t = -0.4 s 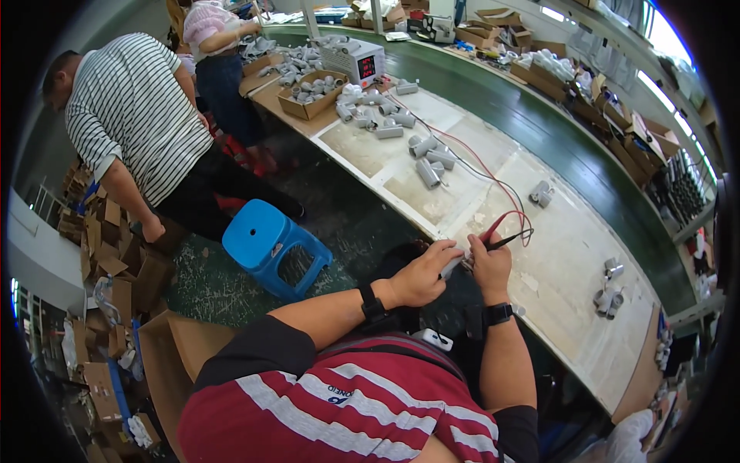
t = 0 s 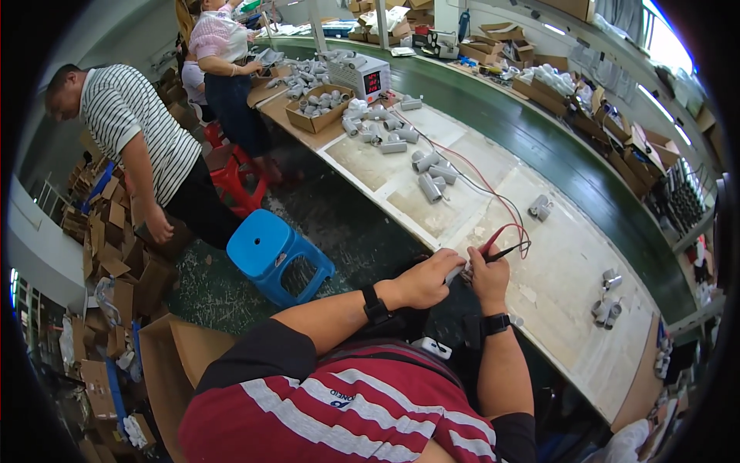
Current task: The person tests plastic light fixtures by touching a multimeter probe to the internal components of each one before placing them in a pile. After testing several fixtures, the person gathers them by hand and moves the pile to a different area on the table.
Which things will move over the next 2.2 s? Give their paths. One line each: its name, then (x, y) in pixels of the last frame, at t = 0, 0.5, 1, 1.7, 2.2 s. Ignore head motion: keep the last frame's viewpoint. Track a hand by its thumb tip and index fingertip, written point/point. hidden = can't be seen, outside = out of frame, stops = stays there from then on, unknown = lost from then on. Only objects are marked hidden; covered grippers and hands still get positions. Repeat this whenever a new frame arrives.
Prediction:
red and black multimeter probes: (489, 252) (505, 257) (569, 273) (587, 266) (530, 252)
gray plastic light fixture: (454, 272) (453, 265) (432, 216) (404, 160) (404, 160)
gray plastic light fixture: (539, 208) (539, 208) (539, 208) (545, 226) (472, 266)
left hand: (443, 284)/(463, 262) (444, 270)/(460, 251) (419, 166)/(414, 143) (539, 243)/(543, 222) (467, 244)/(478, 259)
right hand: (471, 249)/(475, 257) (490, 247)/(489, 251) (560, 257)/(558, 263) (575, 251)/(576, 255) (519, 239)/(517, 243)

